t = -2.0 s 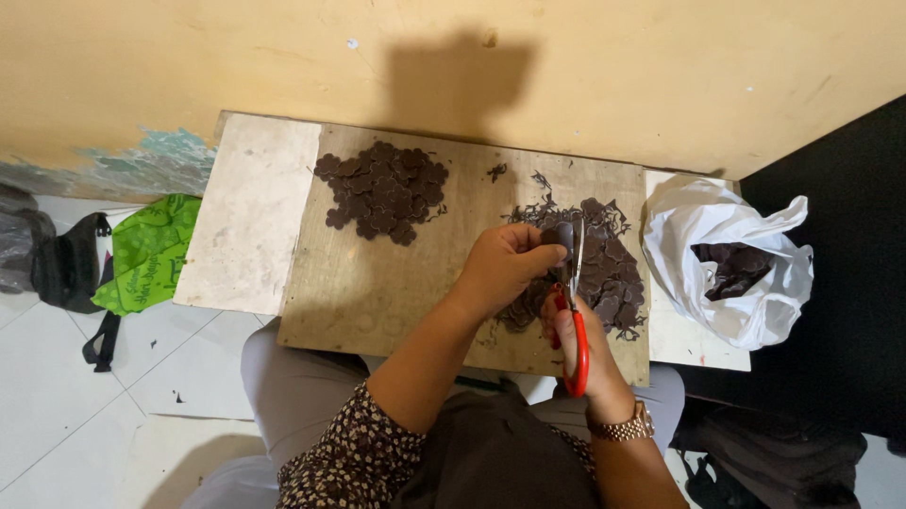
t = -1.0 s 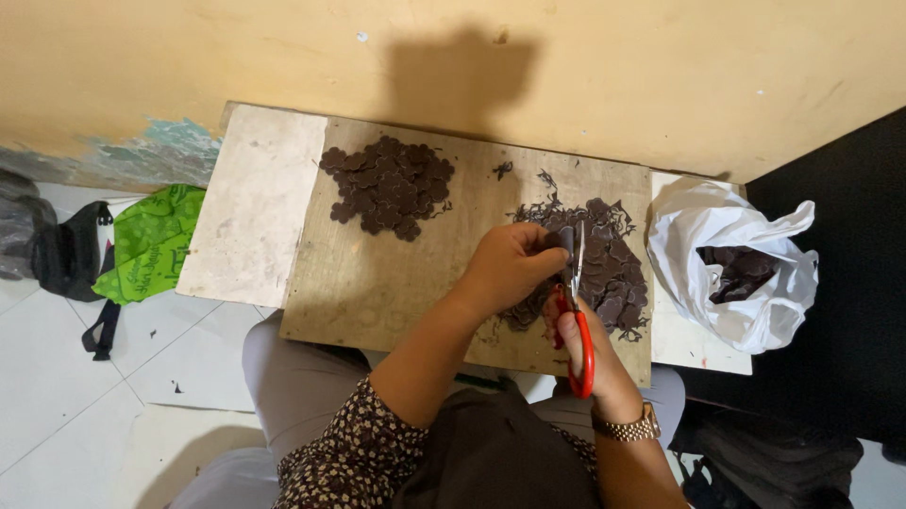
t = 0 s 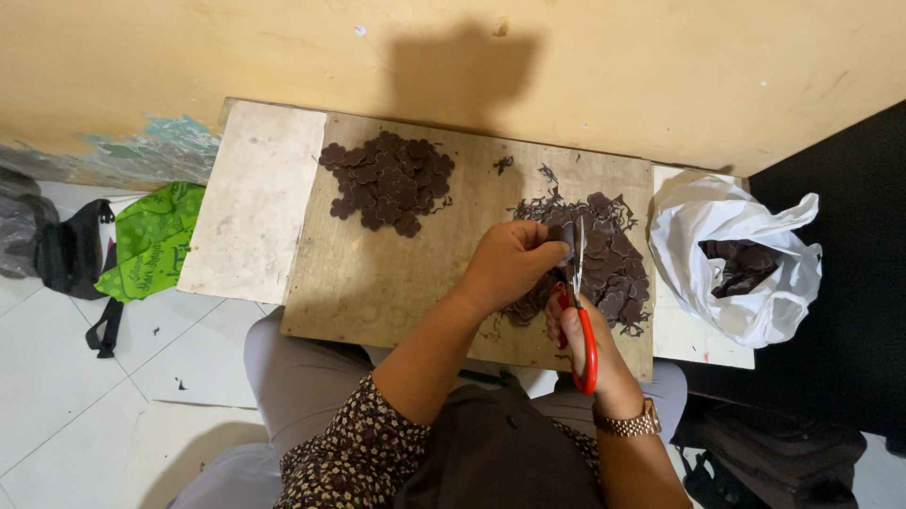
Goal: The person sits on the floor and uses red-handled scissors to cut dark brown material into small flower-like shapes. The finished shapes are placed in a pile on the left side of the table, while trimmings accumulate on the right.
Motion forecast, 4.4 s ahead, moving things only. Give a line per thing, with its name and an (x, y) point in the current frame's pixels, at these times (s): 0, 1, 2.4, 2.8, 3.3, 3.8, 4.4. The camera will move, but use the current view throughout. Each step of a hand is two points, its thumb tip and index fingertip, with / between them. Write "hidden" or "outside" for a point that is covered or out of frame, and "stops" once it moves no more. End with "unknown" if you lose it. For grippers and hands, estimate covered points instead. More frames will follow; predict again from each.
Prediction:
dark brown flower-shaped piece: (563, 239) (566, 240) (567, 242) (574, 251) (574, 252) stops
left hand: (561, 250)/(557, 258) (566, 250)/(560, 254) (567, 251)/(561, 254) (574, 263)/(573, 260) (575, 264)/(572, 263) stops
right hand: (571, 311)/(555, 324) (572, 312)/(554, 322) (570, 318)/(547, 318) (577, 327)/(544, 314) (581, 327)/(550, 326) (585, 328)/(548, 324) (582, 326)/(544, 305)

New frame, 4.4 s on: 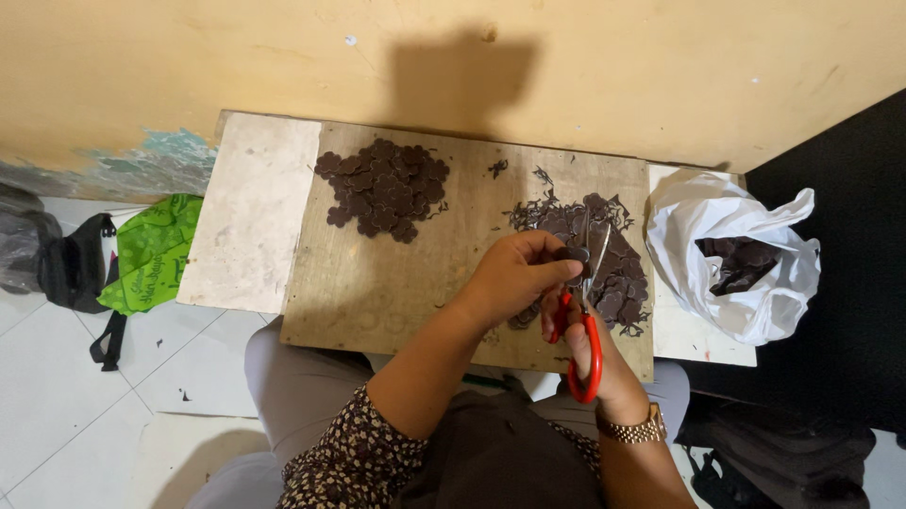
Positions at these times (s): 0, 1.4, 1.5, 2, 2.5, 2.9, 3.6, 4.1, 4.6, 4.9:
dark brown flower-shaped piece: (575, 259) (569, 250) (569, 249) (567, 250) (560, 249) (560, 251) (557, 252) stops
left hand: (575, 268)/(567, 268) (570, 258)/(567, 258) (569, 259)/(567, 258) (565, 251)/(569, 251) (558, 249)/(560, 249) (560, 254)/(562, 255) (556, 253)/(556, 255) stops
right hand: (580, 328)/(542, 307) (575, 305)/(549, 301) (575, 305)/(552, 302) (573, 304)/(556, 317) (570, 304)/(557, 325) (570, 312)/(553, 323) (570, 307)/(560, 329) (567, 308)/(560, 332) (562, 306)/(559, 333) (561, 312)/(554, 330)

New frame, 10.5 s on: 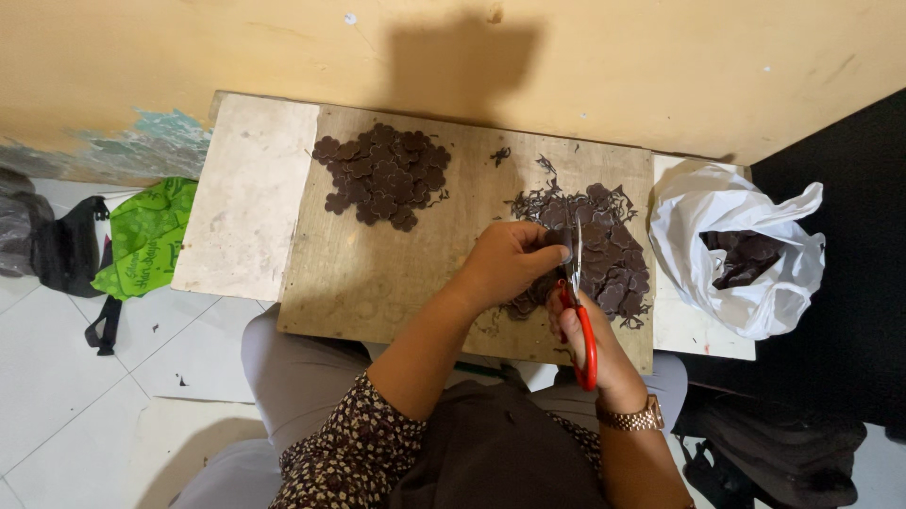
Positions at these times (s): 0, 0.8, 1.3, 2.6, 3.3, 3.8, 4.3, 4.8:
left hand: (563, 253)/(556, 257) (561, 249)/(557, 248) (567, 256)/(564, 256) (573, 262)/(568, 264) (565, 258)/(561, 258) (558, 251)/(555, 252) (554, 242)/(553, 244) (551, 238)/(551, 237)
right hand: (567, 311)/(552, 318) (563, 310)/(552, 319) (576, 314)/(547, 311) (575, 302)/(549, 296) (573, 299)/(556, 314) stops

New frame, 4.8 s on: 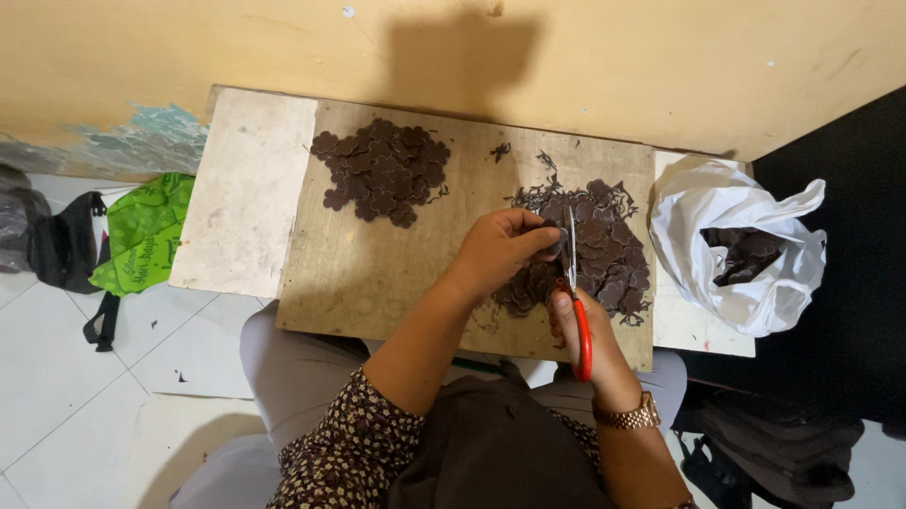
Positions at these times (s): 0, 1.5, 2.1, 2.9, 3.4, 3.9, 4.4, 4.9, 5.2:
left hand: (552, 234)/(552, 233) (562, 249)/(555, 246) (559, 244)/(554, 240) (557, 252)/(551, 230) (554, 250)/(546, 231) (559, 246)/(550, 222) stops

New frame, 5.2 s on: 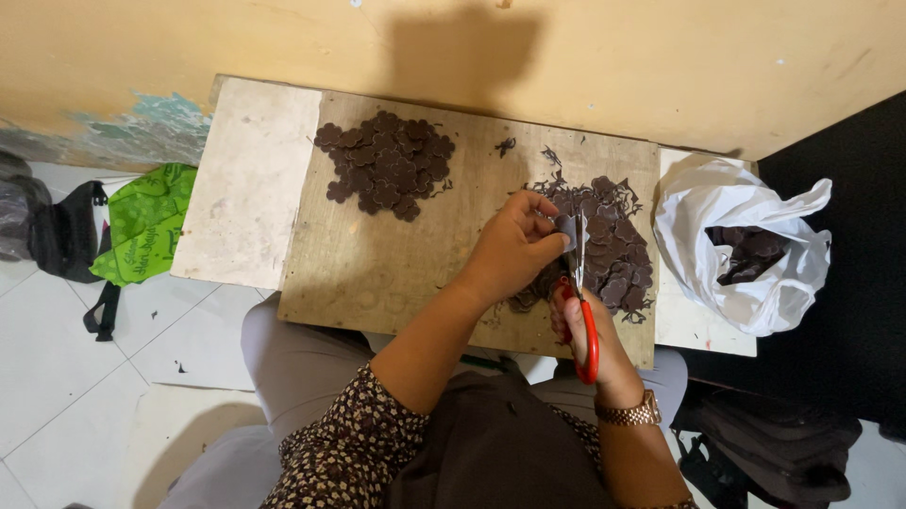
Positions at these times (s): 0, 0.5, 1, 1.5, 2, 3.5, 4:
dark brown flower-shaped piece: (566, 229) (568, 234) (576, 243) (574, 244) (577, 249) (559, 242) (560, 244)
left hand: (564, 241)/(554, 214) (569, 248)/(558, 220) (576, 252)/(568, 241) (574, 255)/(572, 247) (578, 259)/(569, 258) (561, 247)/(558, 250) (561, 251)/(555, 255)
right hand: (572, 299)/(562, 316) (573, 305)/(552, 314) (584, 305)/(552, 310) (584, 306)/(555, 313) (580, 301)/(552, 297) (572, 307)/(549, 318) (572, 310)/(553, 319)

